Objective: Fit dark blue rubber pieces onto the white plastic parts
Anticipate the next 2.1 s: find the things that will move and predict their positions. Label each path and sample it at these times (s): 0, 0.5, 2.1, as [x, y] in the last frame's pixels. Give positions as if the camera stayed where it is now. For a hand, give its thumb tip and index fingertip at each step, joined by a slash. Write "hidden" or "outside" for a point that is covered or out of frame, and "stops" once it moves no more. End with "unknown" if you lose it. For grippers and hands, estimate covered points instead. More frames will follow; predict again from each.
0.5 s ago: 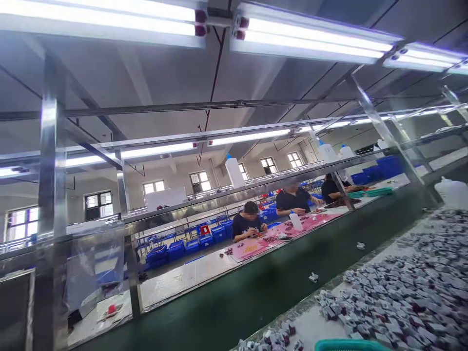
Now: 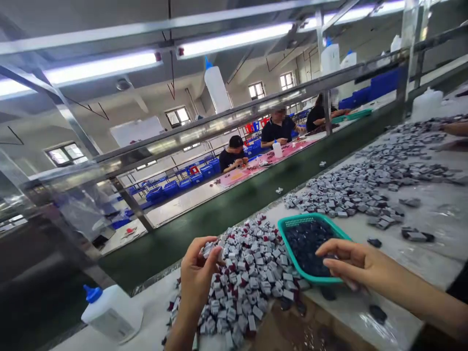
white plastic part: [210, 250] [262, 334] outside
left hand: [220, 246]/[217, 242] [272, 342]/[259, 314] outside
right hand: [319, 259]/[317, 261] [311, 317]/[312, 319] unknown

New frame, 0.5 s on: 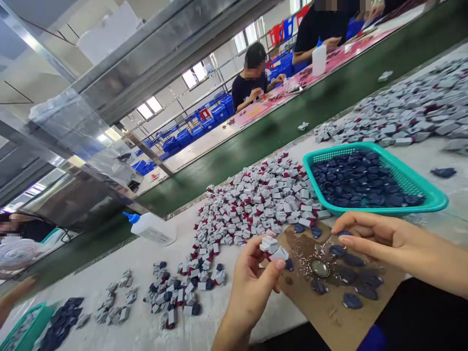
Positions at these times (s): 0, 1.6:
white plastic part: [273, 249] [283, 275]
left hand: [284, 255]/[271, 234] [300, 279]/[283, 271]

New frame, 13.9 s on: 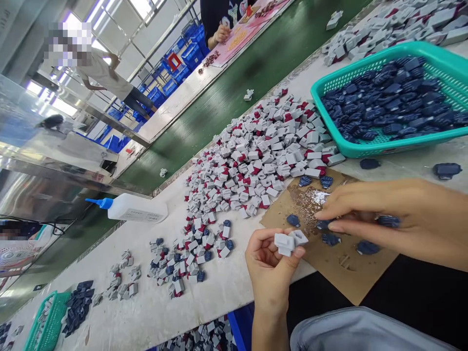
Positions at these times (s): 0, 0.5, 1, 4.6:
white plastic part: [289, 242] [305, 252] [299, 246] hidden
left hand: [305, 244]/[281, 234] [321, 254]/[297, 243] [323, 245]/[305, 245] [204, 132]/[201, 129]

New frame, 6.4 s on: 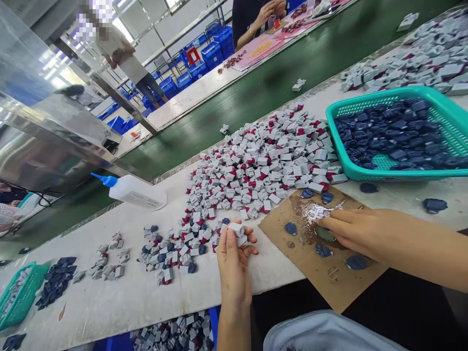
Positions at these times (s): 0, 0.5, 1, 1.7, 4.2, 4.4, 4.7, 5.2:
white plastic part: [237, 232] [260, 238] [266, 235] [289, 253] hidden hidden hidden hidden
dark blue rubber piece: hidden [322, 232] [308, 238] [307, 251] hidden hidden hidden hidden
white plastic part: hidden hidden hidden hidden [226, 213] [257, 246] [279, 252] [286, 248]
dark blue rubber piece: hidden hidden hidden hidden [357, 214] [338, 232] [327, 234] [325, 234]
left hand: [232, 228]/[240, 224] [259, 240]/[258, 236] [263, 246]/[258, 243] [301, 258]/[287, 242] [236, 217]/[230, 211] [267, 243]/[262, 237] [286, 256]/[283, 253] [302, 253]/[291, 247]

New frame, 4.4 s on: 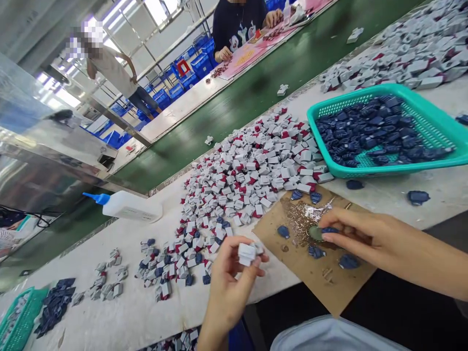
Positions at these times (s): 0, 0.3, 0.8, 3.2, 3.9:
white plastic part: [249, 253] [271, 258] [276, 253] hidden hidden
dark blue rubber piece: [329, 232] [320, 235] [318, 235] hidden hidden
left hand: [258, 250]/[253, 244] [277, 262]/[276, 259] [290, 258]/[282, 252] [171, 167]/[168, 166] [197, 198]/[189, 200]
right hand: [321, 234]/[317, 232] [327, 231]/[329, 240] [325, 235]/[325, 241] unknown

